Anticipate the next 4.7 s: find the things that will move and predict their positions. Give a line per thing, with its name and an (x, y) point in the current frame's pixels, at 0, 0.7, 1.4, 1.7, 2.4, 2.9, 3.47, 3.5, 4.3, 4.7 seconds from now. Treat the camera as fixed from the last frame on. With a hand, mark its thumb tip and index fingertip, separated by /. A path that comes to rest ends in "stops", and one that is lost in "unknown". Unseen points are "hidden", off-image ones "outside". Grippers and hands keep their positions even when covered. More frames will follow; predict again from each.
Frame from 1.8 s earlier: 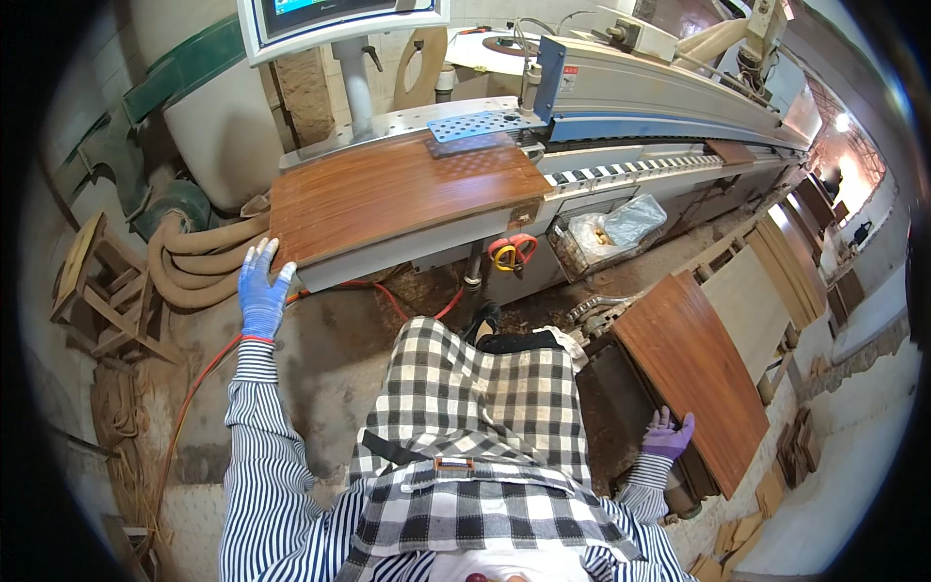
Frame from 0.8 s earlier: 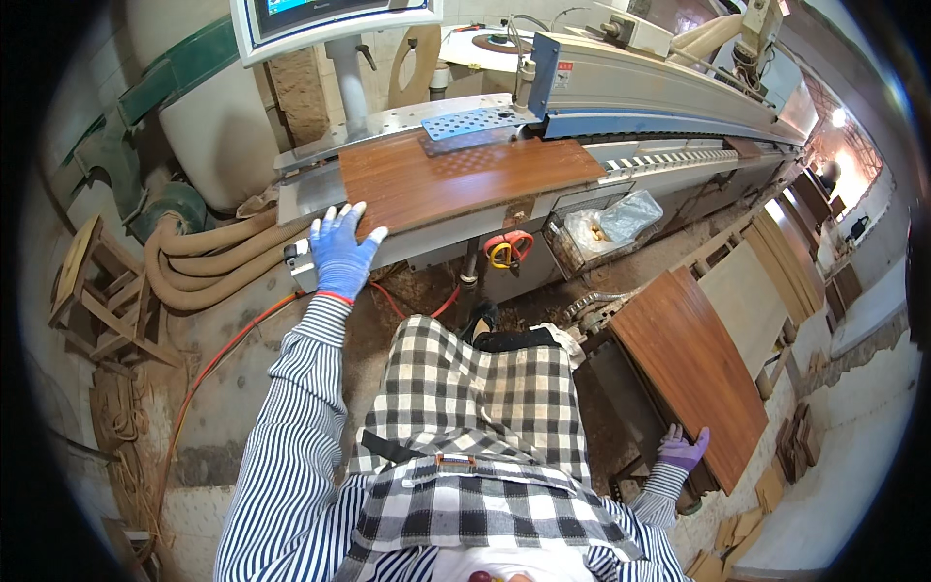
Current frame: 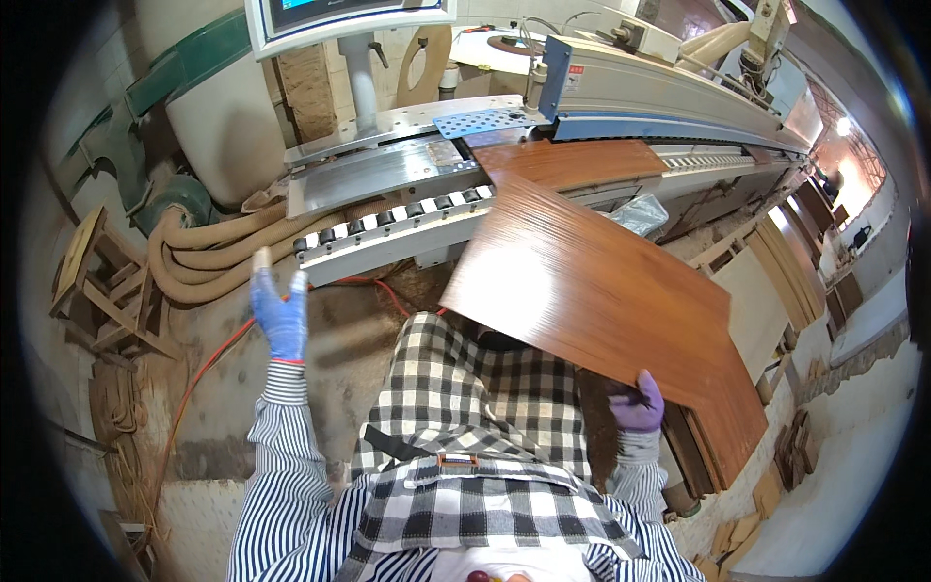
reddish-brown wood-grain panel: (589, 284) (424, 205) (403, 202) (403, 198) (441, 180) (464, 175) (470, 176) (470, 176) (521, 169) (699, 148)
reddish-brown wood-grain panel: (732, 412) (732, 412) (703, 373) (693, 377) (691, 374) (690, 373) (689, 374) (689, 374) (688, 376) (650, 317)
left hand: (301, 275)/(267, 249) (323, 284)/(293, 255) (336, 245)/(301, 225) (332, 247)/(297, 228) (321, 253)/(293, 230) (298, 261)/(283, 238) (303, 258)/(286, 233) (303, 257)/(286, 232) (396, 222)/(376, 195) (394, 284)/(365, 240)
right hand: (644, 376)/(633, 359) (504, 245)/(483, 242) (672, 378)/(697, 366) (660, 395)/(678, 381) (690, 417)/(668, 411) (691, 421)/(668, 418) (699, 434)/(673, 427) (699, 435)/(673, 427) (702, 446)/(689, 440) (688, 415)/(679, 406)

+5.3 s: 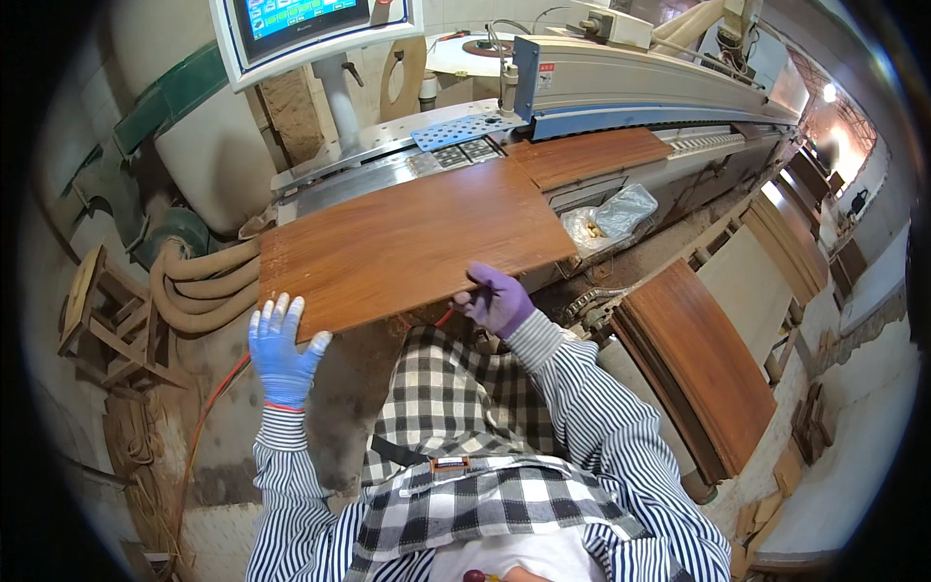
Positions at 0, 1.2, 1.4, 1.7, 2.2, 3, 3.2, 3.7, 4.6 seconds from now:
reddish-brown wood-grain panel: (415, 244) (394, 201) (392, 203) (392, 203) (390, 203) (393, 202) (400, 202) (452, 187) (654, 136)
reddish-brown wood-grain panel: (704, 361) (700, 359) (699, 361) (698, 363) (697, 363) (696, 363) (697, 363) (697, 363) (537, 257)
left hand: (328, 333)/(296, 301) (323, 268)/(295, 246) (322, 268)/(293, 247) unknown
right hand: (475, 266)/(461, 271) (656, 382)/(672, 366) (657, 389)/(642, 390) (702, 403)/(687, 399) (695, 402)/(687, 400) (699, 404)/(670, 403) (707, 411)/(673, 410) (715, 425)/(688, 423) (614, 329)/(598, 321)

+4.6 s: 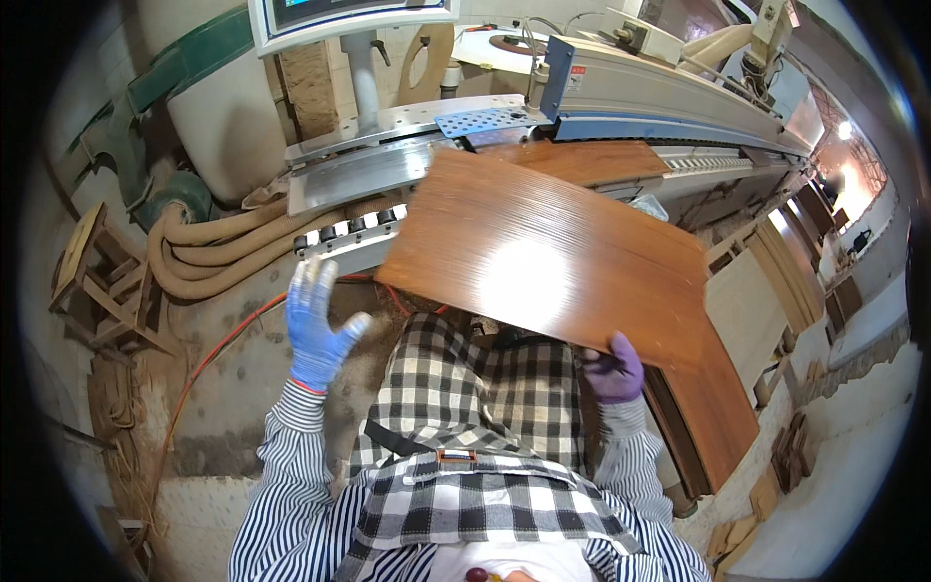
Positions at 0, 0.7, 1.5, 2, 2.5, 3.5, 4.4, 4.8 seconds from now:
reddish-brown wood-grain panel: (550, 255) (399, 196) (418, 181) (422, 181) (428, 180) (439, 175) (718, 151) (718, 151)
reddish-brown wood-grain panel: (716, 400) (716, 400) (689, 375) (688, 376) (689, 377) (688, 376) (684, 378) (644, 316)
left hand: (369, 315)/(332, 265) (325, 264)/(294, 236) (333, 244)/(304, 220) (332, 245)/(303, 221) (309, 254)/(292, 228) (297, 254)/(284, 230) (404, 223)/(386, 192) (385, 292)/(361, 249)
right hand: (618, 334)/(604, 325) (517, 246)/(496, 237) (643, 382)/(668, 362) (693, 417)/(681, 412) (693, 417)/(680, 411) (691, 418)/(679, 412) (700, 449)/(684, 442) (695, 412)/(684, 403)

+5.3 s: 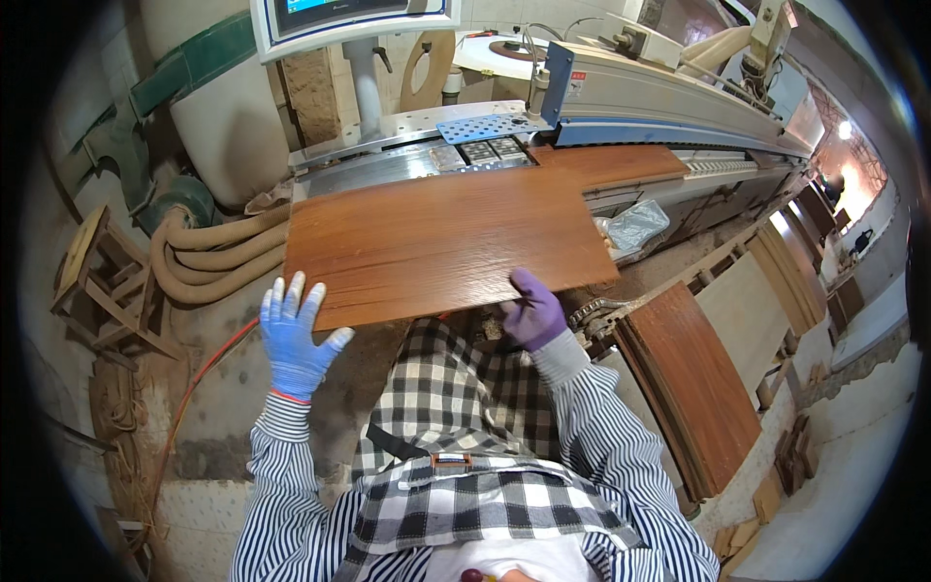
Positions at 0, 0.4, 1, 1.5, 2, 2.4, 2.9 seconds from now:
reddish-brown wood-grain panel: (444, 240) (420, 201) (428, 187) (428, 188) (428, 190) (428, 190) hidden
left hand: (355, 329)/(321, 284) (334, 267)/(305, 236) (346, 247)/(318, 217) unknown
right hand: (523, 282)/(510, 278) (548, 284)/(542, 265) (654, 381)/(678, 367) (677, 419)/(656, 414) (690, 427)/(682, 428) stops

